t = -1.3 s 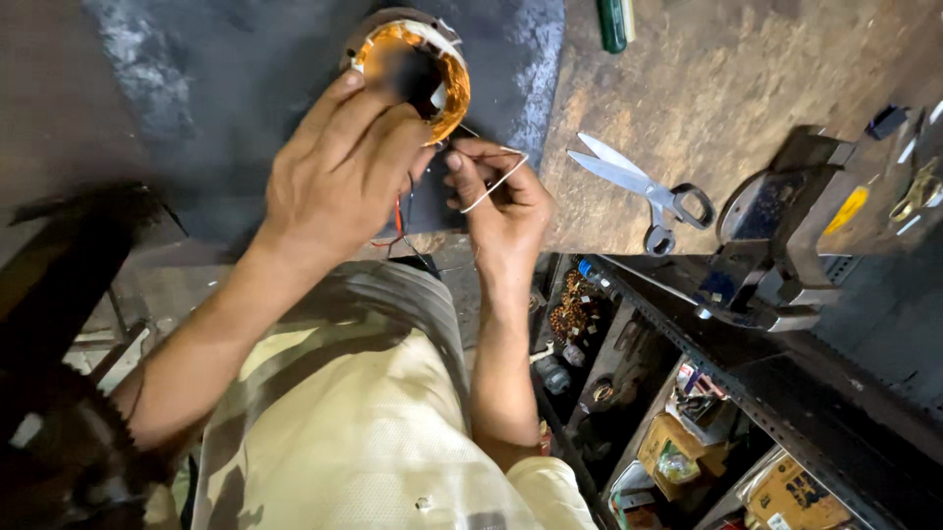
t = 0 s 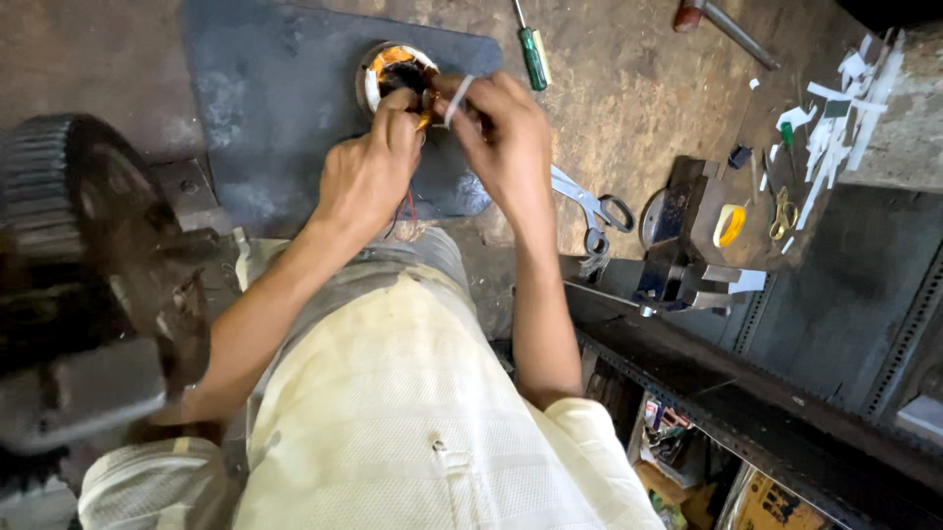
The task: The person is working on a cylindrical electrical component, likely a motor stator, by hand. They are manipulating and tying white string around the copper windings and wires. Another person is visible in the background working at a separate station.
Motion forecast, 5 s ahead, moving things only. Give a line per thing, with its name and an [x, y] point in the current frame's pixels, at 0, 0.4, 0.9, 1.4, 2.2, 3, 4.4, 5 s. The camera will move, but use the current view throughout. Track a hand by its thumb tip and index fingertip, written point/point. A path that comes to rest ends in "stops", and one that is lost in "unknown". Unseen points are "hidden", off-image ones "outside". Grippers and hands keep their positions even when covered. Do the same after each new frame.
motor stator with copper windings: [398, 82] [396, 81] [399, 82] [392, 80] [409, 91] [409, 93] [366, 36] outside
white string: [458, 99] [423, 92] [414, 76] [528, 157] [475, 195] [421, 128] [420, 91] [339, 23]
left hand: [419, 136]/[400, 129] [418, 132]/[403, 118] [417, 132]/[403, 122] [409, 129]/[385, 122] [400, 132]/[396, 114] [400, 127]/[405, 97] [382, 81]/[392, 53] [304, 9]/outside
right hand: [445, 119]/[446, 90] [428, 101]/[430, 90] [424, 47]/[428, 33] [761, 240]/[766, 230] [428, 139]/[426, 115] [429, 149]/[423, 140] [392, 85]/[410, 80] [324, 43]/[323, 14]

